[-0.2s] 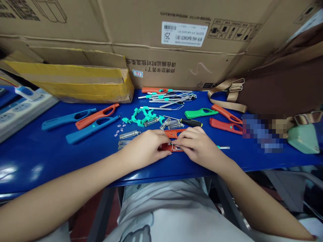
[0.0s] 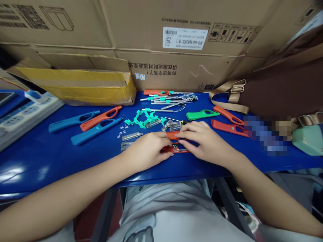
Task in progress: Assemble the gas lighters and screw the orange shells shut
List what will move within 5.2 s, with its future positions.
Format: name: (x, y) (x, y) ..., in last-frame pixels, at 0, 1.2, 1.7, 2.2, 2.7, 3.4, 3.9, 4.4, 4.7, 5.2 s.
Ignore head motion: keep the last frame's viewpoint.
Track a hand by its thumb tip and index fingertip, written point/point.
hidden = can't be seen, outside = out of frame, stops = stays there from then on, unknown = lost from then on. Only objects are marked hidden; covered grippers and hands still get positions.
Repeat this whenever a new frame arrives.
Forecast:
orange lighter shell half with metal nozzle and wires: (176, 149) (178, 149) (175, 149) (175, 149) (175, 149) (175, 149) (175, 149) (178, 148) (178, 148) (185, 147)
teal plastic trigger piece: hidden (162, 121) (172, 123) (173, 127) (173, 126) (174, 126) (173, 131) (183, 141) (184, 145) (192, 134)
left hand: (171, 152)/(173, 150) (173, 152)/(175, 146) (168, 131)/(169, 120) (174, 132)/(172, 124) (174, 134)/(173, 123) (173, 128)/(173, 126) (174, 132)/(174, 130) (172, 147)/(174, 145) (172, 146)/(173, 148) (180, 150)/(182, 149)
right hand: (181, 141)/(176, 140) (166, 119)/(162, 119) (171, 126)/(173, 122) (175, 127)/(171, 123) (175, 123)/(175, 126) (177, 130)/(175, 126) (179, 133)/(175, 133) (190, 143)/(188, 145) (193, 147)/(189, 148) (196, 140)/(195, 141)

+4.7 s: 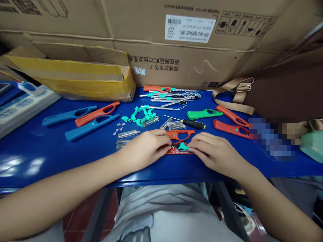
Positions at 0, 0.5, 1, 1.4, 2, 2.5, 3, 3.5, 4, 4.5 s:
orange lighter shell half with metal nozzle and wires: (177, 149) (184, 148) (190, 150) (191, 150) (192, 149) (183, 149) (176, 149) stops
teal plastic trigger piece: (183, 146) (192, 135) (190, 136) (190, 136) (190, 136) (188, 138) (184, 146) (183, 145) (182, 147) (180, 147)
left hand: (170, 146)/(171, 148) (178, 152)/(180, 150) (188, 151)/(187, 150) (187, 149)/(186, 151) (190, 156)/(187, 156) (178, 161)/(179, 159) (169, 145)/(174, 140) (170, 146)/(172, 146) stops
right hand: (192, 149)/(188, 149) (196, 141)/(195, 143) (195, 142)/(193, 144) (194, 142)/(193, 143) (195, 141)/(193, 143) (193, 144)/(192, 145) (192, 150)/(190, 151) (191, 149)/(187, 150) (191, 150)/(187, 151) (190, 149)/(184, 150)

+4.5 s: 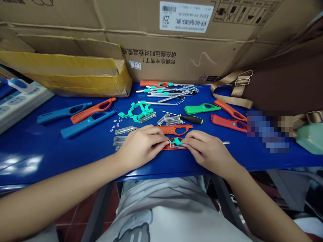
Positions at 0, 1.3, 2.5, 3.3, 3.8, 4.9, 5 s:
teal plastic trigger piece: (177, 142) (177, 143) (179, 143) (186, 136) (195, 131) hidden hidden
left hand: (167, 142)/(169, 144) (168, 151)/(169, 144) stops
right hand: (187, 144)/(181, 145) (186, 145)/(183, 145) (187, 144)/(185, 146) (193, 141)/(189, 142) (195, 132)/(192, 131) (183, 140)/(184, 141) (183, 140)/(183, 141)

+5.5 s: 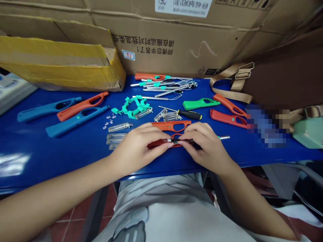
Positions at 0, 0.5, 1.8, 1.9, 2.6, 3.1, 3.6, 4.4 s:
left hand: (172, 146)/(173, 142) (172, 146)/(172, 143) (173, 147)/(173, 143) (172, 146)/(173, 143) (169, 144)/(174, 141) (170, 140)/(171, 137) (168, 134)/(168, 135) (168, 136)/(166, 140)
right hand: (180, 141)/(180, 139) (179, 143)/(180, 140) (180, 142)/(180, 143) (180, 143)/(180, 143) (179, 141)/(177, 136) (179, 139)/(178, 140) (179, 143)/(177, 144) (168, 144)/(177, 144)

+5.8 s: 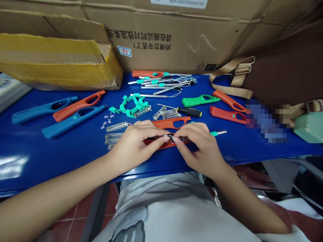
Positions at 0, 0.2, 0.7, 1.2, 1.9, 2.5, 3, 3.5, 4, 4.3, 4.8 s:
right hand: (176, 139)/(175, 141) (176, 139)/(173, 136) (177, 138)/(176, 139) (175, 141)/(176, 144) (171, 139)/(176, 139) (171, 134)/(172, 134) (170, 135)/(172, 137) (171, 136)/(171, 137) (172, 135)/(173, 137) (172, 135)/(173, 137) (175, 135)/(172, 137)

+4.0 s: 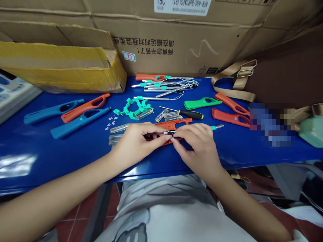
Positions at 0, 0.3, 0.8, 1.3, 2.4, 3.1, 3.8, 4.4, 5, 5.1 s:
left hand: (170, 137)/(170, 136) (169, 136)/(171, 137) (169, 137)/(173, 138) (170, 140)/(175, 140) (168, 135)/(169, 139) (169, 137)/(170, 139) (169, 141)/(170, 141) (170, 143)/(167, 136) (159, 143)/(163, 136) (157, 143)/(161, 135)
right hand: (174, 137)/(175, 139) (174, 138)/(174, 139) (177, 137)/(173, 139) (175, 140)/(176, 136) (176, 136)/(174, 136) (175, 137)/(173, 138) (177, 139)/(175, 143) (178, 135)/(177, 139) (191, 133)/(189, 131) (193, 134)/(191, 133)

